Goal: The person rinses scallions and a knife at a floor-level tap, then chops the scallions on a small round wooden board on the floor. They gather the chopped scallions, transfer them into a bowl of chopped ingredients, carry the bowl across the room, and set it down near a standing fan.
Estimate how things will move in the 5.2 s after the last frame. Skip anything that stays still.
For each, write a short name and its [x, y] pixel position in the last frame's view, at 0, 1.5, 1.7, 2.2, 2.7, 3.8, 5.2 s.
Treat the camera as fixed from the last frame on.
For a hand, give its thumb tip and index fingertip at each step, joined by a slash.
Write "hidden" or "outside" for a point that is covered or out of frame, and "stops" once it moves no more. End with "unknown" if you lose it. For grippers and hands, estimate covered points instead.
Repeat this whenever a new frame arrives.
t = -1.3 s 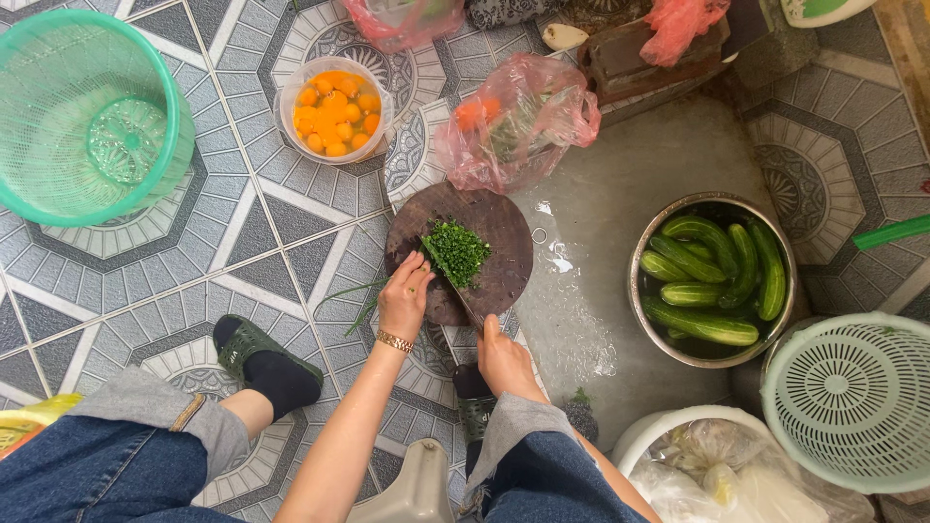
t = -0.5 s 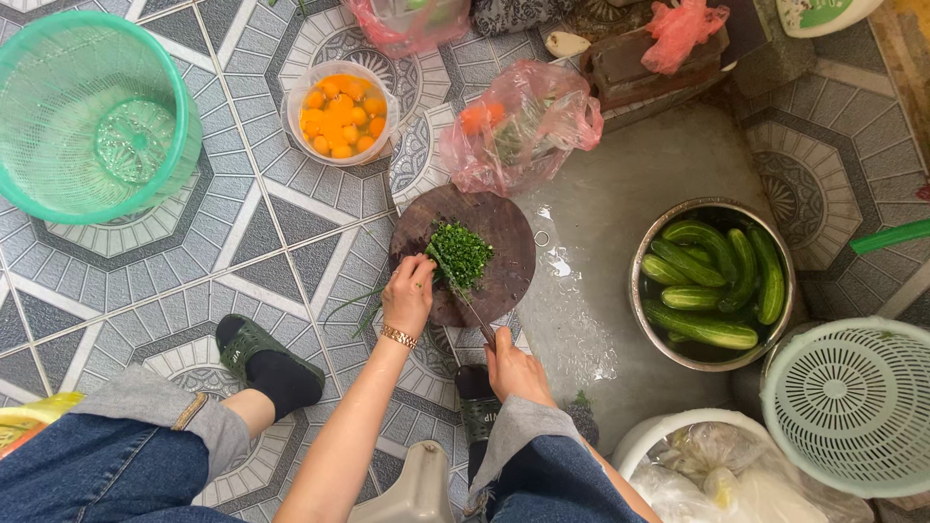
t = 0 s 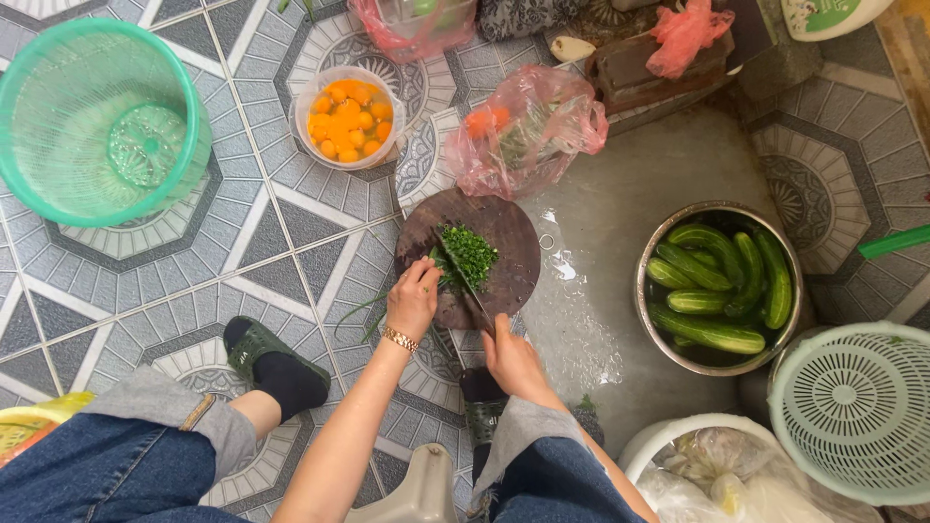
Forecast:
left hand: [434, 276]/[437, 271] [439, 283]/[440, 276] [437, 281]/[437, 272] [433, 279]/[435, 277] [435, 280]/[437, 277] [434, 279]/[434, 274] [443, 296]/[420, 268]

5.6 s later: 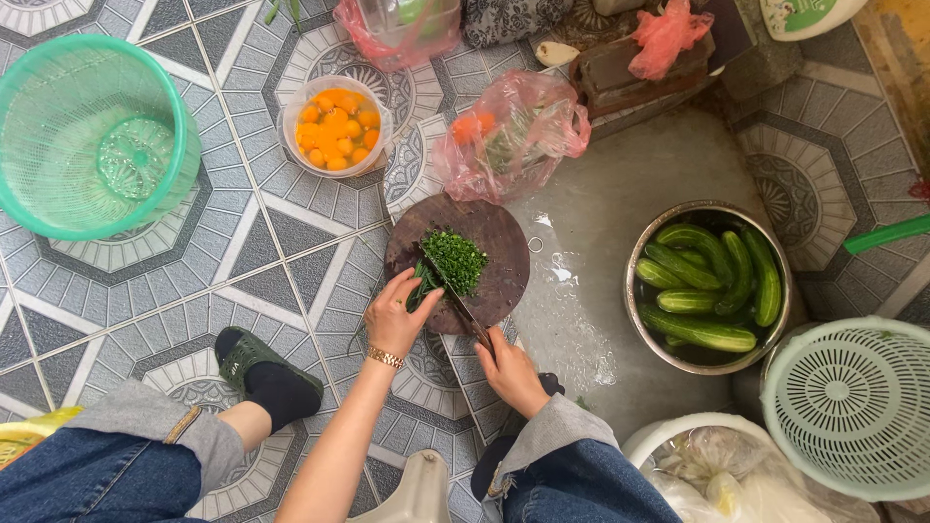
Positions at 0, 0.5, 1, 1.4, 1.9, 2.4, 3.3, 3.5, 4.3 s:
left hand: [435, 295]/[418, 283] [421, 283]/[412, 271] [433, 299]/[422, 278] [424, 283]/[421, 279] stops

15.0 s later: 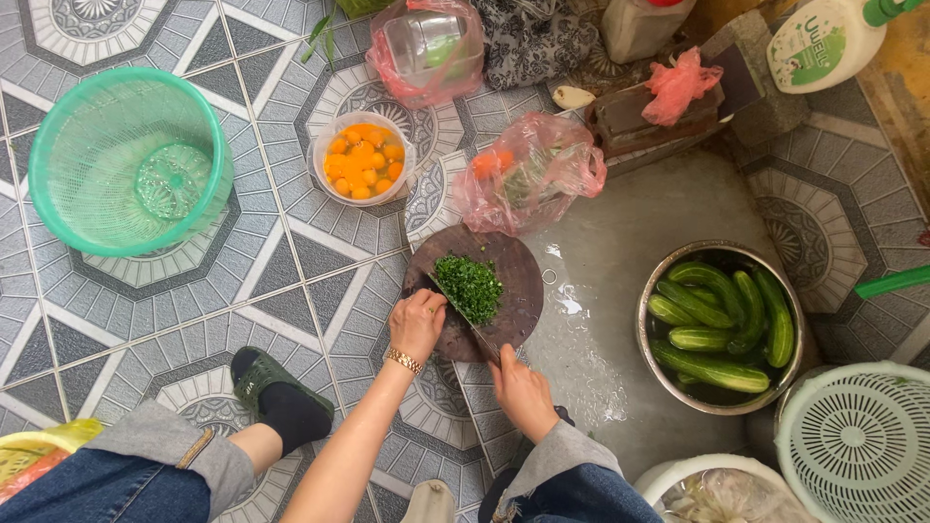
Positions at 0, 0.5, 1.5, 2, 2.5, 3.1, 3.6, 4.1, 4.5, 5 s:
left hand: [441, 308]/[442, 304] [438, 311]/[440, 306] [396, 317]/[401, 319] [396, 315]/[389, 320] [443, 311]/[427, 296] [434, 314]/[428, 312] [424, 310]/[419, 311] [439, 288]/[430, 282] [439, 304]/[427, 289] [430, 309]/[434, 304]

